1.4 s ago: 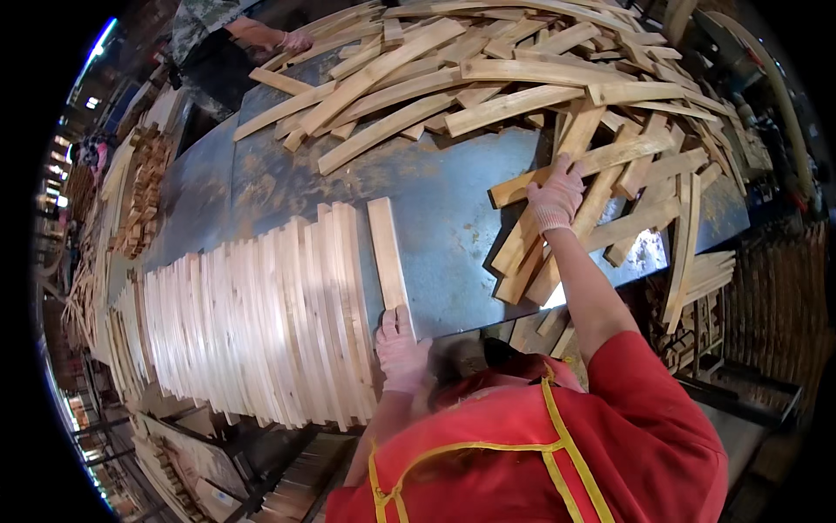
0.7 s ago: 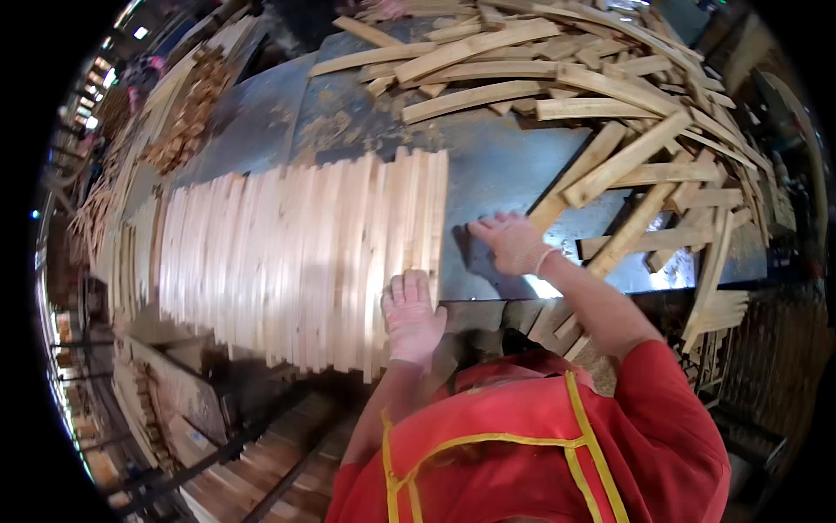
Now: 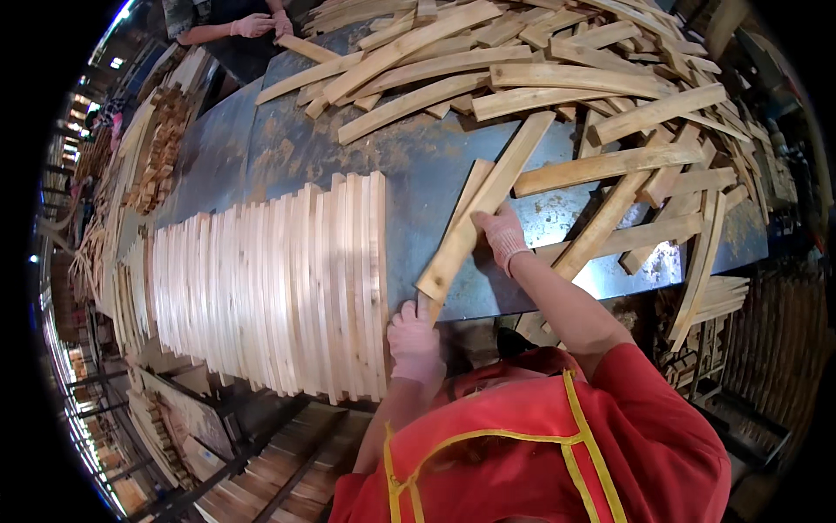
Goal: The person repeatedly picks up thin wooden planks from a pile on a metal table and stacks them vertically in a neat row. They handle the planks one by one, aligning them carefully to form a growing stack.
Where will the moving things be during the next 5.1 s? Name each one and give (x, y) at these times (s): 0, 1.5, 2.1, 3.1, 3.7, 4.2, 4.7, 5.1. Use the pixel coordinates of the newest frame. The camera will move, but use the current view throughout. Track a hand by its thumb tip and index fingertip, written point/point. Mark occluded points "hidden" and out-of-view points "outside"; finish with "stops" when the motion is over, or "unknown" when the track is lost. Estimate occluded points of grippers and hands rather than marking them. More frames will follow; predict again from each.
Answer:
tan wooden plank: (457, 235) (386, 278) hidden hidden hidden hidden hidden hidden
long curved wooden plank: (486, 199) (396, 274) hidden hidden hidden hidden hidden hidden
knotted wooden plank: (607, 216) (507, 259) (426, 254) hidden hidden hidden hidden hidden
curved wooden plank: (607, 166) (586, 158) (403, 285) hidden hidden hidden hidden hidden
bundle of pale planks: (346, 285) (346, 285) (359, 303) (386, 229) (367, 257) (352, 298) (310, 329) (310, 329)
yellowish wooden plank: hidden hidden hidden hidden hidden (417, 264) (419, 286) (307, 307)
left hand: (434, 330)/(415, 297) (469, 331)/(453, 289) (316, 371)/(299, 364) (397, 262)/(355, 263) (323, 279)/(289, 240) (317, 326)/(317, 305) (376, 396)/(374, 376) (307, 344)/(300, 336)
right hand: (474, 214)/(481, 209) (597, 162)/(590, 145) (417, 257)/(423, 239) (430, 222)/(440, 210) (430, 221)/(431, 174) (429, 311)/(433, 285) (432, 360)/(421, 340) (406, 314)/(401, 282)

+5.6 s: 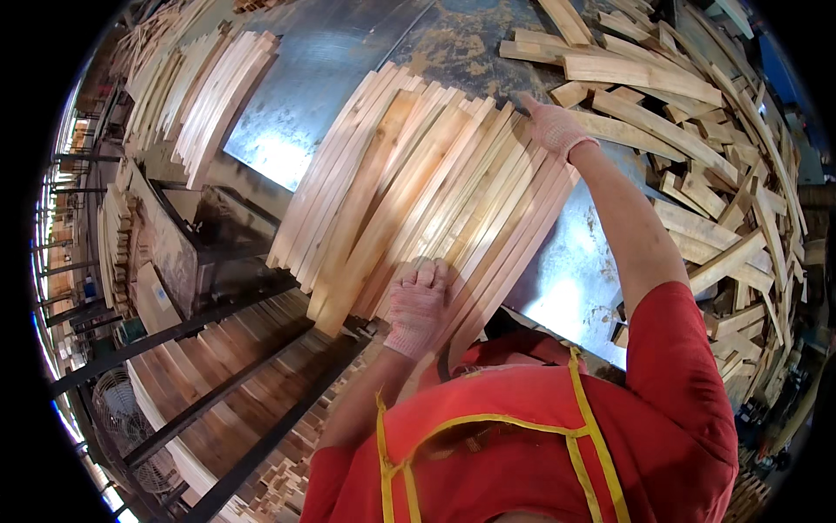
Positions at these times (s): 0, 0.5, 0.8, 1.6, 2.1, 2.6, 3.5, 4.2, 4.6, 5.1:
bundle of pale planks: (477, 229) (492, 220) (478, 218) (326, 156) (296, 143) (288, 127) (283, 134) stops
yellow-brown wooden plank: (361, 196) (361, 196) (361, 196) (261, 131) (234, 137) (243, 125) (233, 121) hidden hidden (228, 142)
yellowish wooden plank: (392, 216) (392, 216) (392, 216) (278, 149) (253, 144) hidden hidden hidden hidden hidden
pale wooden plank: (464, 229) (457, 159) (427, 210) (309, 163) (286, 150) hidden hidden hidden hidden hidden
pair of pale planks: hidden hidden hidden hidden hidden hidden hidden (703, 257) (664, 248) (417, 127)
left hand: (450, 290)/(440, 261) (443, 233)/(431, 221) (400, 246)/(382, 222) (255, 171)/(237, 162) (275, 188)/(252, 156) (245, 178)/(234, 161) (247, 132)/(240, 126) (288, 158)/(275, 131) (385, 226)/(378, 173) (404, 210)/(389, 178)
right hand: (533, 125)/(528, 99) (579, 214)/(589, 178) (499, 257)/(526, 227) (368, 161)/(391, 150) (337, 161)/(364, 145) (327, 61)/(327, 47) (317, 175)/(337, 143) (671, 263)/(686, 278) (670, 226)/(690, 241) (395, 195)/(415, 165)

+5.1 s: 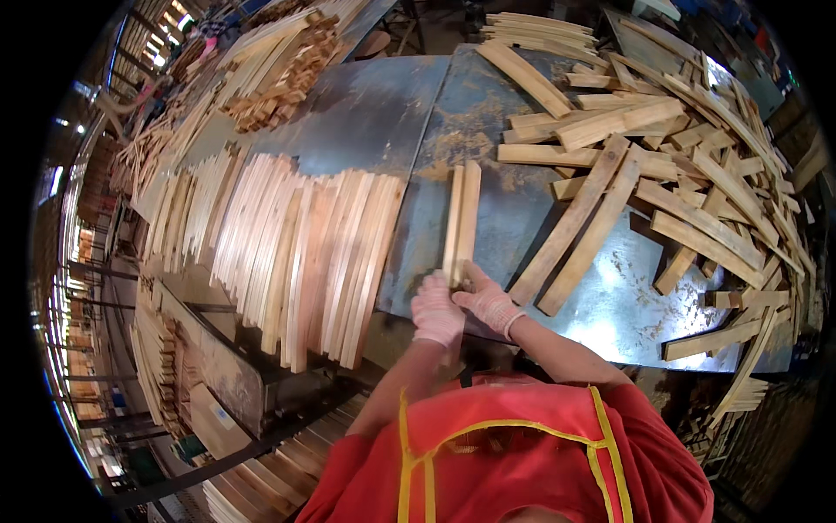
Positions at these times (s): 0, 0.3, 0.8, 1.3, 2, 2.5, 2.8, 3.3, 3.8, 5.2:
pair of pale planks: (460, 229) (406, 255) (392, 269) (392, 269) (375, 270) (370, 236) (351, 263) hidden hidden hidden
brown wooden plank: (572, 220) (572, 220) (544, 221) (438, 253) (390, 266) (394, 266) hidden hidden hidden hidden
tan wooden plank: (594, 231) (594, 230) (560, 232) (470, 266) (405, 268) (411, 264) hidden hidden hidden hidden
tan wooden plank: hidden hidden hidden hidden hidden hidden hidden (616, 185) (547, 218) (410, 265)
long wooden plank: hidden hidden hidden hidden hidden hidden hidden (657, 222) (657, 222) (574, 277)
left hand: (468, 303)/(447, 278) (402, 307)/(379, 283) (509, 282)/(483, 248) (430, 334)/(416, 324) (392, 312)/(374, 296) (373, 268)/(358, 257) (324, 284)/(290, 268) (339, 297)/(310, 269) (503, 286)/(488, 243) (423, 303)/(408, 272)
right hand: (460, 292)/(466, 262) (567, 238)/(593, 220) (534, 264)/(542, 245) (464, 306)/(468, 285) (410, 183)/(407, 170) (440, 243)/(436, 232) (399, 323)/(393, 302) (526, 228)/(525, 204) (573, 222)/(574, 211) (563, 278)/(560, 261)

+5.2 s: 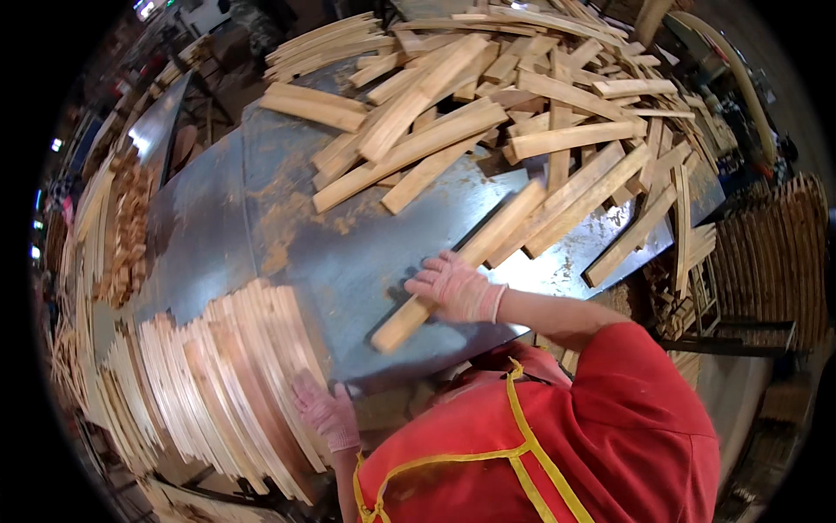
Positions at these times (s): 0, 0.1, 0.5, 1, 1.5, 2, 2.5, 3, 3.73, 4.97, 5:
long wooden plank: (460, 264) (429, 292) (430, 281) (323, 353) hidden hidden hidden hidden hidden hidden hidden
pair of curved planks: (575, 200) (575, 200) (552, 208) (320, 353) (319, 357) hidden hidden hidden hidden hidden hidden
tan wooden plank: hidden hidden hidden (541, 218) (568, 208) (527, 289) (416, 293) (315, 360) hidden hidden hidden
brown wooden plank: (634, 235) (634, 235) (634, 235) (634, 235) (634, 235) (637, 236) (425, 269) (332, 344) hidden hidden hidden
tan wooden plank: hidden hidden hidden hidden hidden (401, 153) (401, 153) (401, 153) (401, 153) (354, 261) (358, 270)
golden wooden plank: hidden hidden hidden hidden hidden hidden hidden hidden (383, 308) (331, 358) (326, 356)
pale curved plank: hidden hidden hidden hidden (578, 144) (578, 144) (578, 144) (578, 144) (430, 278) (327, 350) (327, 351)
left hand: (340, 384)/(308, 370) (368, 364)/(333, 341) (419, 348)/(397, 318) (351, 395)/(321, 384) (391, 395)/(364, 372) (454, 343)/(440, 307) (423, 384)/(421, 375) (372, 411)/(339, 396) (427, 357)/(403, 345) (364, 389)/(333, 369) (364, 387)/(332, 367)
right hand: (442, 286)/(430, 272) (470, 246)/(467, 224) (571, 200)/(570, 195) (347, 376)/(347, 352) (491, 261)/(485, 242) (616, 236)/(638, 241) (424, 332)/(425, 310) (393, 313)/(388, 293) (430, 268)/(433, 266) (389, 292)/(386, 267) (393, 311)/(393, 287)

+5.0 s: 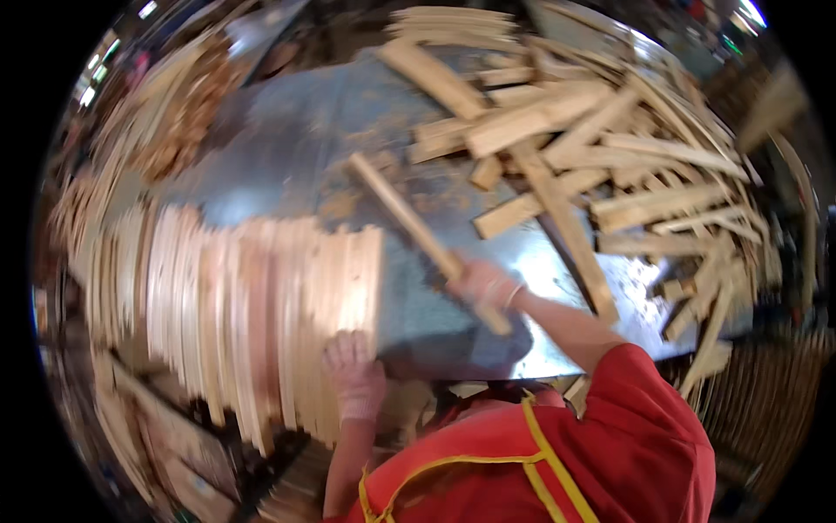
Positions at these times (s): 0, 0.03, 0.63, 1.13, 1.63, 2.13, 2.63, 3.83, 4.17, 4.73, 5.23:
long brown plank: (564, 229) (564, 229) (564, 229) (558, 249) (487, 297) (390, 331) (390, 331) hidden hidden hidden hidden
pair of long curved planks: (709, 343) (709, 343) (709, 343) (703, 326) (670, 352) (545, 336) (426, 313) (423, 337) (423, 329) hidden hidden
pale wooden plank: hidden hidden hidden hidden hidden hidden hidden hidden hidden (392, 303) (250, 340)
tan wooden plank: hidden hidden hidden hidden hidden (549, 120) (549, 120) (549, 120) (549, 120) (547, 121) (469, 289)
left hand: (377, 364)/(358, 332) (377, 362)/(357, 330) (369, 354)/(357, 328) (577, 268)/(546, 234) (505, 326)/(485, 302) (455, 361)/(427, 332) (436, 364)/(404, 342) (387, 444)/(391, 447) (406, 445)/(404, 439) (408, 367)/(374, 333) (269, 393)/(246, 376)
right hand: (452, 285)/(455, 259) (446, 304)/(452, 281) (629, 311)/(632, 304) (693, 329)/(713, 325) (691, 352)/(677, 329) (560, 334)/(536, 315) (436, 332)/(440, 313) (422, 322)/(427, 297) (427, 329)/(428, 301) (526, 120)/(515, 124) (482, 345)/(482, 322)

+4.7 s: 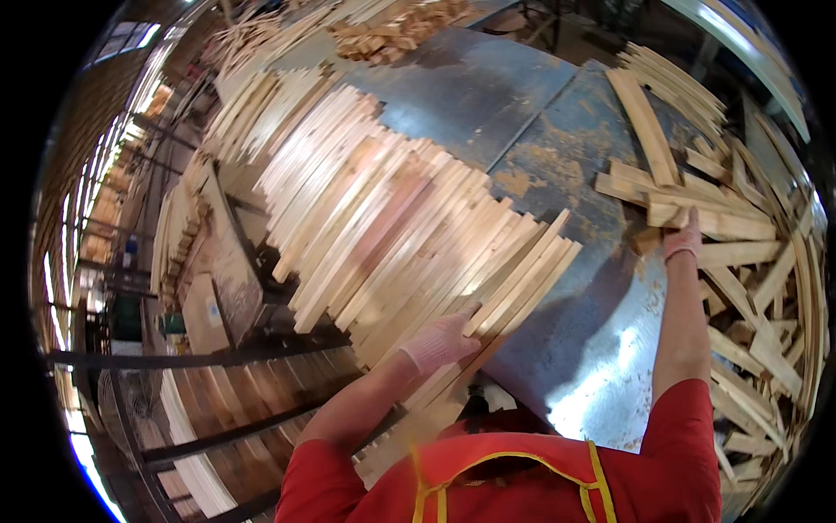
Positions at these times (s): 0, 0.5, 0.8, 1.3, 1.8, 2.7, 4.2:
pale wooden plank: (503, 288) (359, 237) (333, 209) hidden hidden hidden hidden
tan wooden plank: (712, 220) (570, 320) (505, 335) hidden hidden hidden hidden
tan wooden plank: hidden hidden hidden (726, 369) (637, 360) (511, 317) hidden
long curved wooden plank: hidden hidden hidden (738, 431) (738, 431) (738, 431) (517, 351)
left hand: (478, 347)/(470, 301) (342, 288)/(333, 262) (308, 250)/(300, 242) (446, 362)/(458, 327) (575, 396)/(596, 354) (531, 446)/(556, 419) unknown
right hand: (696, 207)/(685, 206) (543, 374)/(557, 355) (472, 389)/(485, 363) (699, 363)/(705, 351) (703, 351)/(711, 344) (502, 352)/(522, 326) (522, 349)/(540, 334)

